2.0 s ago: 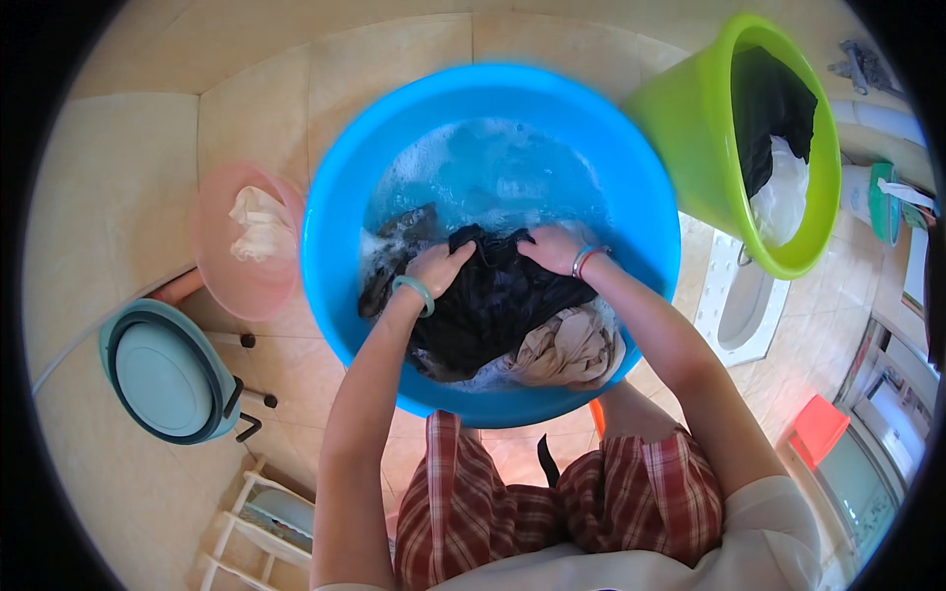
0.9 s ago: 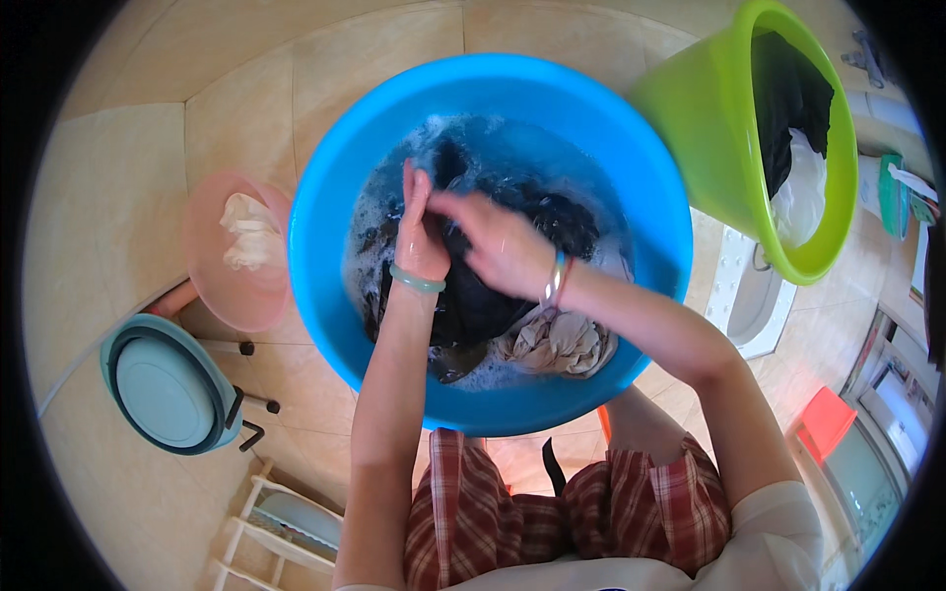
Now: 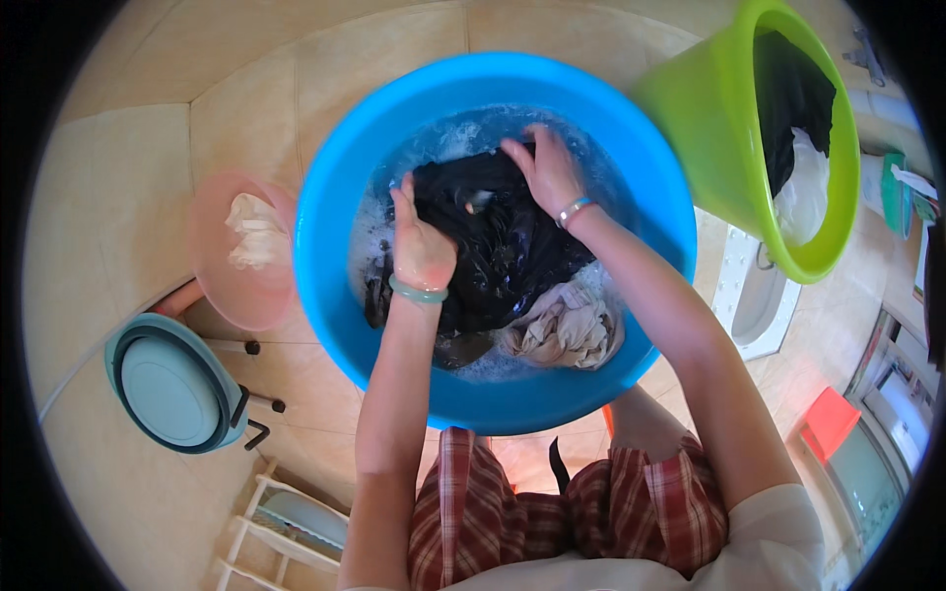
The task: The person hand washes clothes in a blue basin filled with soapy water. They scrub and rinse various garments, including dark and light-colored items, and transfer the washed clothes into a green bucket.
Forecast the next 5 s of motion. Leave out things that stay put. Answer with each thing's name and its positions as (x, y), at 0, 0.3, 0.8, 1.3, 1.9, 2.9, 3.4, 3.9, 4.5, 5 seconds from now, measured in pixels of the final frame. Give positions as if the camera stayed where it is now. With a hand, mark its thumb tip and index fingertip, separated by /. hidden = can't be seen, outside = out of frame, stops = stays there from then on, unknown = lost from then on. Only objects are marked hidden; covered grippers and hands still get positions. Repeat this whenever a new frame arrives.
black garment: (495, 239) (489, 263) (525, 249) (496, 233) (514, 249) (494, 246) (537, 246) (491, 258) (498, 218) (488, 249)
left hand: (409, 186)/(429, 172) (433, 179)/(426, 161) (394, 182)/(434, 186) (409, 183)/(433, 165) (425, 176)/(452, 163) (436, 179)/(432, 159) (418, 190)/(455, 191) (449, 208)/(450, 193) (404, 208)/(423, 186) (446, 182)/(432, 156)
right hand: (506, 153)/(513, 146) (477, 196)/(476, 169) (389, 301)/(420, 294) (500, 151)/(512, 148) (407, 347)/(422, 325) (490, 186)/(493, 154) (392, 283)/(418, 281) (570, 213)/(577, 209) (564, 151)/(564, 117) (487, 213)/(474, 175)

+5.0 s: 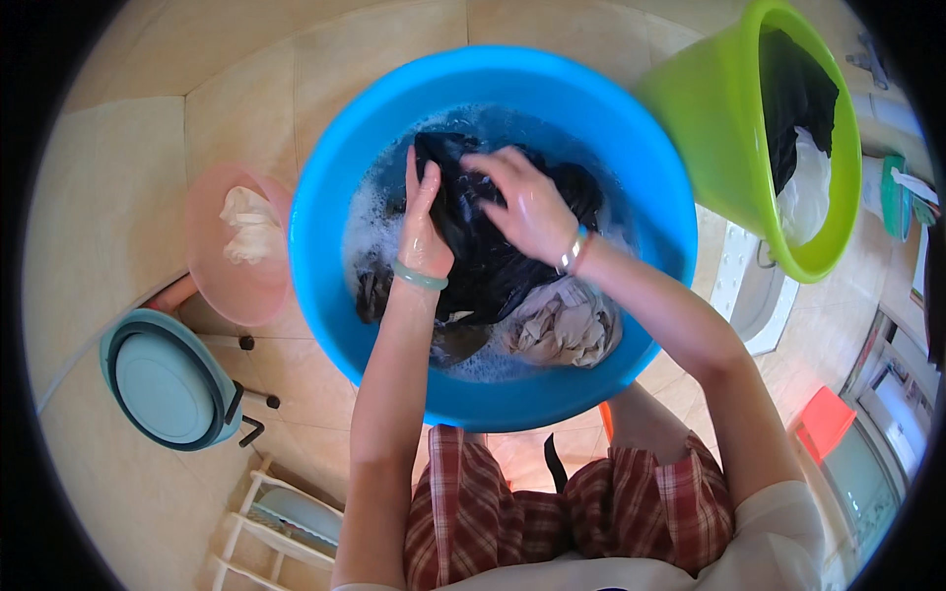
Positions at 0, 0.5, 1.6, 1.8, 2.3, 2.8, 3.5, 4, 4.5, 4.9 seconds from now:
black garment: (485, 244) (527, 231) (515, 235) (527, 231) (485, 217) (508, 232) (490, 243) (537, 246) (491, 189) (483, 204)
left hand: (443, 174)/(428, 148) (411, 185)/(452, 167) (417, 175)/(450, 167) (411, 187)/(445, 173) (399, 170)/(433, 154) (423, 170)/(442, 150) (414, 212)/(427, 196) (511, 289)/(492, 222) (383, 172)/(394, 149) (428, 179)/(404, 158)
right hand: (484, 207)/(471, 168) (392, 295)/(416, 288) (396, 335)/(414, 321) (377, 288)/(405, 279) (504, 144)/(516, 133) (411, 334)/(428, 316) (570, 191)/(580, 196) (561, 276)/(553, 210) (555, 141)/(570, 110) (507, 172)/(489, 138)

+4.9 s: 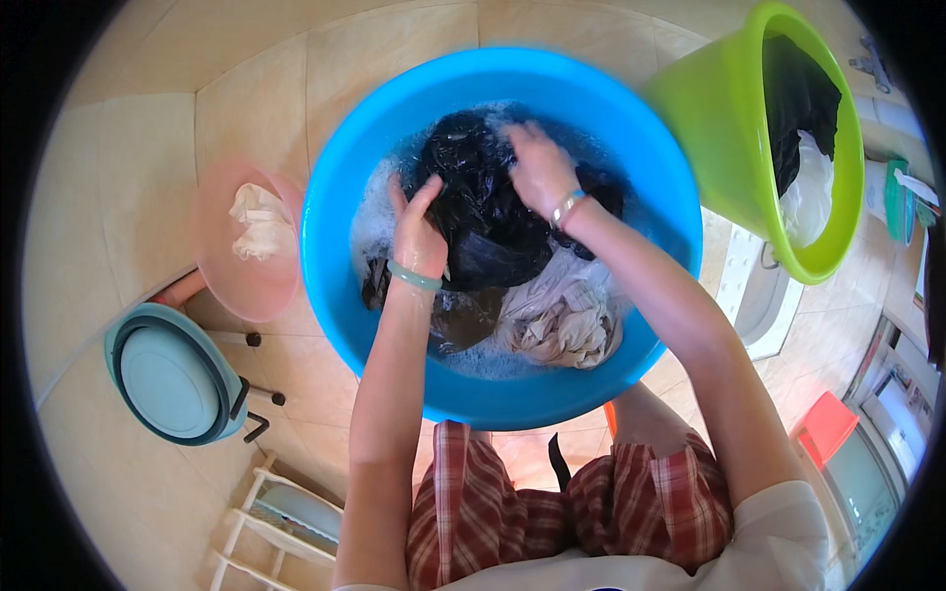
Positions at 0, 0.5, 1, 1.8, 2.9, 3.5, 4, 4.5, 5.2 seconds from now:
black garment: (488, 207) (515, 233) (498, 208) (517, 229) (511, 235) (487, 206) (462, 206) (473, 204) (495, 240)
left hand: (434, 181)/(410, 161) (401, 184)/(456, 186) (416, 179)/(436, 160) (425, 189)/(461, 176) (414, 179)/(442, 167) (402, 230)/(399, 203) (434, 282)/(408, 225) (333, 256)/(340, 221) (432, 219)/(459, 200)
right hand: (511, 175)/(493, 142) (396, 306)/(416, 295) (523, 151)/(528, 138) (394, 297)/(421, 293) (416, 351)/(426, 337) (515, 142)/(533, 124) (514, 190)/(520, 192) (544, 209)/(542, 164) (452, 187)/(474, 201)

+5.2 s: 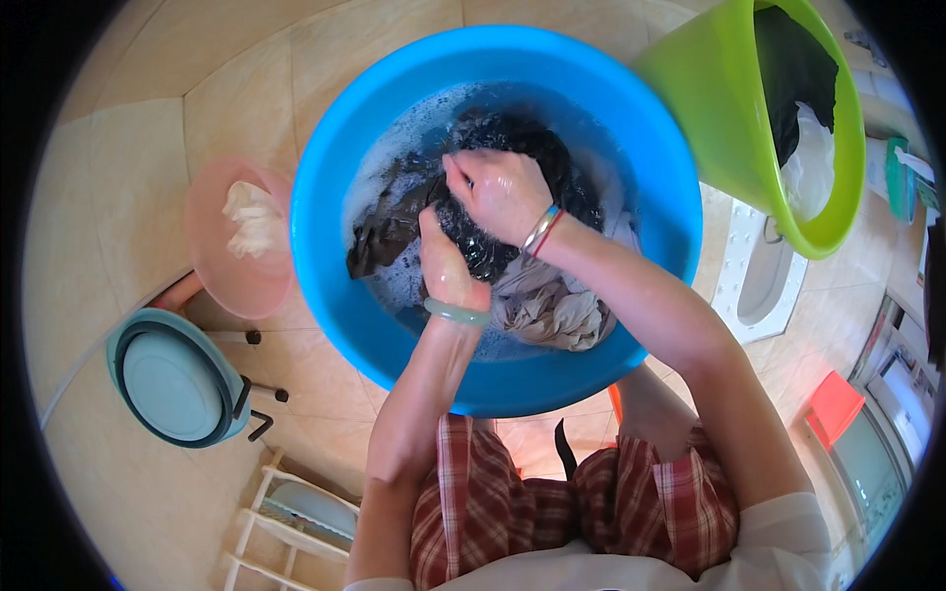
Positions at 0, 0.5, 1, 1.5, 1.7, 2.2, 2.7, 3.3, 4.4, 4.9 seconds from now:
black garment: (488, 222) (499, 211) (482, 217) (471, 195) (459, 203) (425, 231) (465, 200) (462, 201) (483, 177) (480, 193)
left hand: (423, 203)/(449, 183) (434, 218)/(465, 200) (411, 218)/(441, 197) (477, 256)/(459, 237) (453, 248)/(443, 241) (335, 304)/(312, 285) (413, 223)/(370, 203) (456, 201)/(440, 197) (414, 234)/(415, 230) (413, 284)/(405, 265)
right hand: (440, 169)/(464, 183) (452, 181)/(473, 190) (500, 154)/(503, 170) (521, 156)/(486, 132) (500, 160)/(469, 111) (526, 177)/(524, 180) (531, 221)/(548, 207) (497, 165)/(490, 138) (569, 175)/(573, 149) (609, 128)/(606, 112)

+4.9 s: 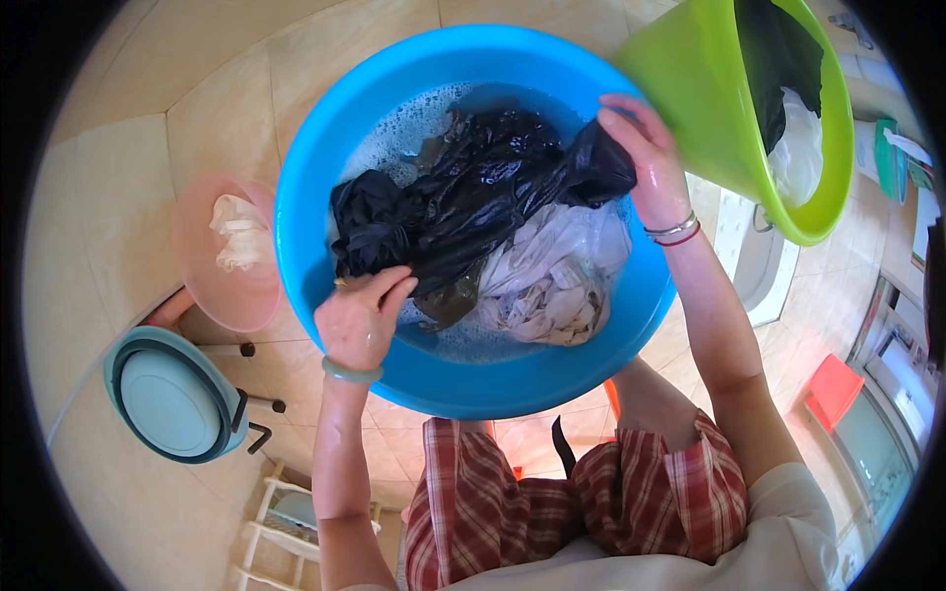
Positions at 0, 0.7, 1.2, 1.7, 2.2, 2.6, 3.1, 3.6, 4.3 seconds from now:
black garment: (473, 192) (442, 199) (436, 206) (429, 236) (259, 303) (457, 190) (457, 178) (436, 202) (473, 179)
left hand: (409, 286)/(400, 267) (397, 155)/(440, 140) (436, 189)/(461, 176) (355, 209)/(416, 175) (79, 475)/(62, 344) (322, 211)/(344, 187) (418, 203)/(409, 184) (405, 167)/(458, 158) (437, 141)/(436, 154)
right hand: (601, 123)/(597, 107) (439, 296)/(408, 266) (465, 157)/(482, 164) (493, 127)/(470, 123) (455, 176)/(416, 185) (544, 177)/(532, 132) (501, 161)/(516, 122) (401, 342)/(408, 320) (533, 168)/(543, 138)

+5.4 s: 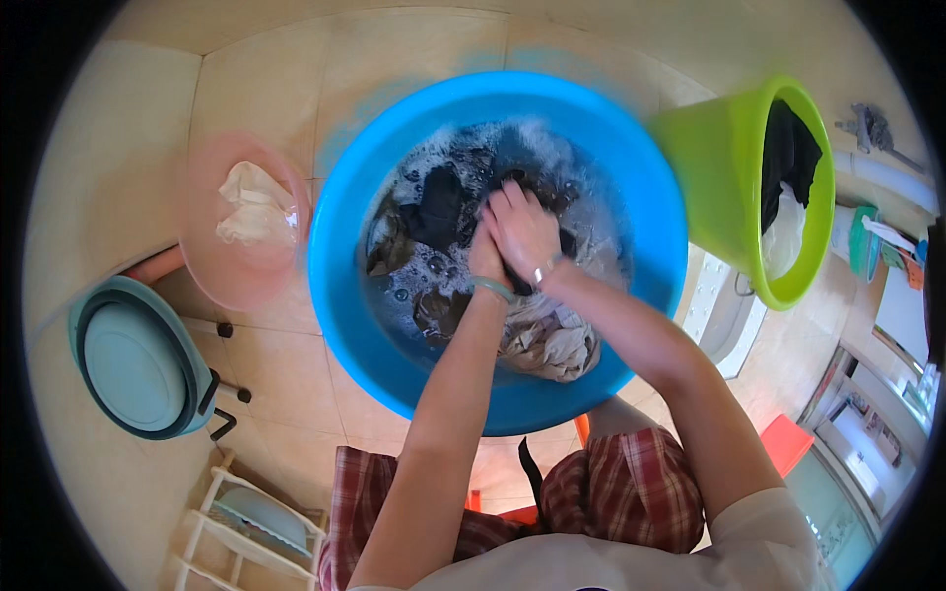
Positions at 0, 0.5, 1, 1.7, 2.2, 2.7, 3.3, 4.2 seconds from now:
black garment: (473, 210) (484, 203) (466, 211) (482, 208) (468, 204) (489, 213) (494, 211) (477, 205)
right hand: (490, 220)/(500, 216) (476, 189)/(487, 187) (481, 204)/(489, 205) (487, 184)/(488, 185) (478, 213)/(487, 214) (491, 271)/(500, 270) (489, 279)/(500, 279) (487, 178)/(490, 180)

